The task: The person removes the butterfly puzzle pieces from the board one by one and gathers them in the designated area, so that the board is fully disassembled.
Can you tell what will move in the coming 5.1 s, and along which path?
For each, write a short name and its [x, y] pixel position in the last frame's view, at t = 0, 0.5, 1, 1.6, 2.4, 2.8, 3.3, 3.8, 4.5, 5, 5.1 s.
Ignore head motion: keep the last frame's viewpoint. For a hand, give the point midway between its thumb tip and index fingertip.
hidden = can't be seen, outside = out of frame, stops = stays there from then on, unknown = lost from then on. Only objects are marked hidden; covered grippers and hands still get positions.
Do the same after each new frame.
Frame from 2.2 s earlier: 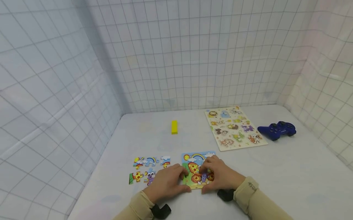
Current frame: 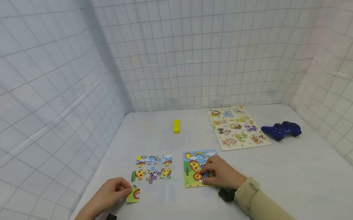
right hand: [195, 178] [195, 178] [195, 178] [196, 174] [207, 170] [206, 170] [206, 168] [203, 168] [205, 170] stops

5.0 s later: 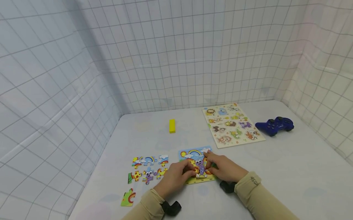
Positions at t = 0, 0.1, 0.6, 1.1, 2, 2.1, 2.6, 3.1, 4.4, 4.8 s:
puzzle piece with purple butterfly body: [200, 172] [200, 172] [187, 169] [147, 193] stops
left hand: [190, 171] [190, 171] [173, 170] [135, 191] [136, 191] [136, 192] [156, 184] [196, 174] [199, 175] [200, 176]
right hand: [202, 169] [202, 169] [202, 169] [202, 169] [201, 169] [201, 169] [201, 169] [202, 169] [202, 153] [201, 156]

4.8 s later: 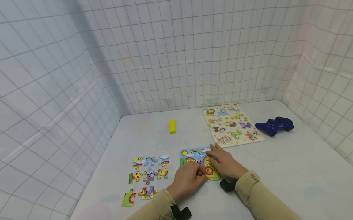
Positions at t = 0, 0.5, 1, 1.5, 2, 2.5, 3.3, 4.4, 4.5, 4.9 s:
corner puzzle piece with orange round wing: [210, 172] [210, 172] [210, 172] [210, 171] [210, 172] [210, 172] [209, 171] [160, 191] stops
left hand: [200, 176] [201, 176] [201, 177] [201, 176] [200, 176] [201, 177] [199, 175] [152, 196] stops

